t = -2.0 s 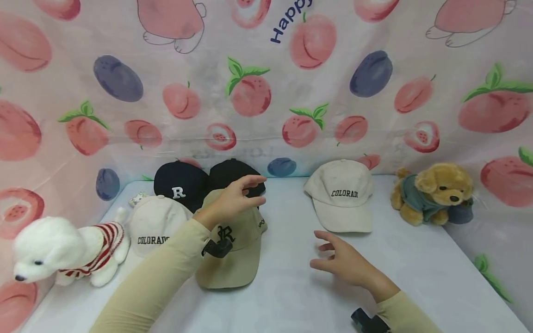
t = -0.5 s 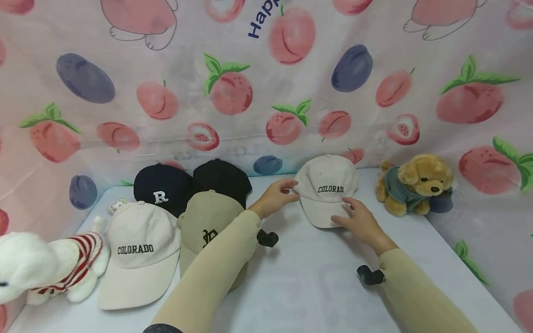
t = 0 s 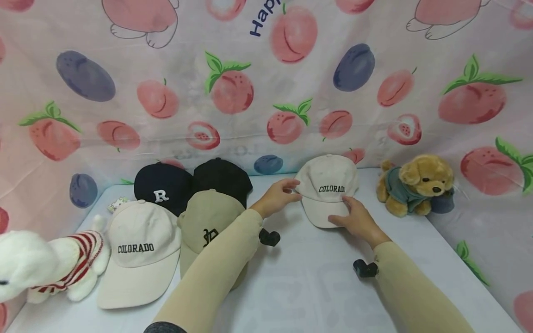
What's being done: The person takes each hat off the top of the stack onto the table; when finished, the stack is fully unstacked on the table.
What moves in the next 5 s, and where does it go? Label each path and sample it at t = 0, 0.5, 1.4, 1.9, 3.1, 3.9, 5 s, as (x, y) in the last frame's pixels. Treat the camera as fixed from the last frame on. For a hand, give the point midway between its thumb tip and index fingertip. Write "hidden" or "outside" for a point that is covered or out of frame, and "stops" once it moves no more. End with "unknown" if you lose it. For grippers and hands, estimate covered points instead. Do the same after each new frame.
white COLORADO cap: (328, 189) (328, 193) (332, 216) (334, 217) (335, 224) (319, 222) (294, 226)
left hand: (302, 189) (301, 190) (310, 192) (319, 192) (332, 197) (312, 190) (286, 188)
right hand: (337, 205) (342, 212) (352, 236) (355, 234) (357, 231) (342, 227) (321, 238)

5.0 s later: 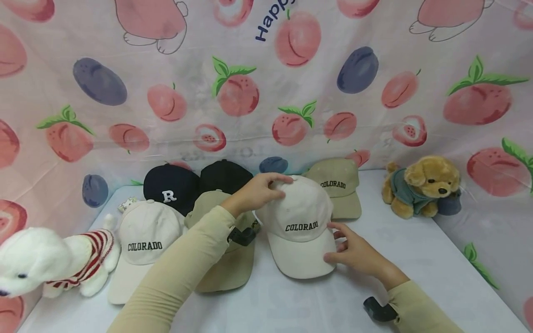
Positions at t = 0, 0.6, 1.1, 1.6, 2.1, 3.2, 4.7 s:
white COLORADO cap: (298, 226) (293, 229) (288, 233) stops
left hand: (291, 188) (286, 191) (284, 193) (283, 194) (285, 193) (283, 195) (284, 243)
right hand: (325, 239) (321, 246) (316, 252) (314, 252) (313, 253) (315, 245) (320, 240)

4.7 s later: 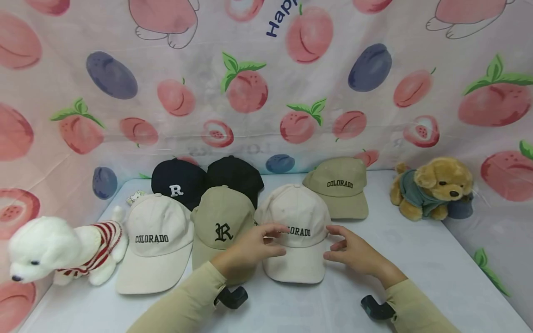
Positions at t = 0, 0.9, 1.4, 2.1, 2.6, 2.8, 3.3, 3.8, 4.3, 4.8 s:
khaki COLORADO cap: (339, 187) (339, 187) (339, 187) (339, 187) (338, 186) (338, 185) (328, 185) (312, 181) (305, 178) (298, 178)
left hand: (289, 241) (290, 236) (292, 195) (299, 190) stops
right hand: (325, 239) (341, 227) (347, 223) (361, 210) (359, 204) (358, 201) (349, 200) (335, 199) (332, 194) (326, 194)

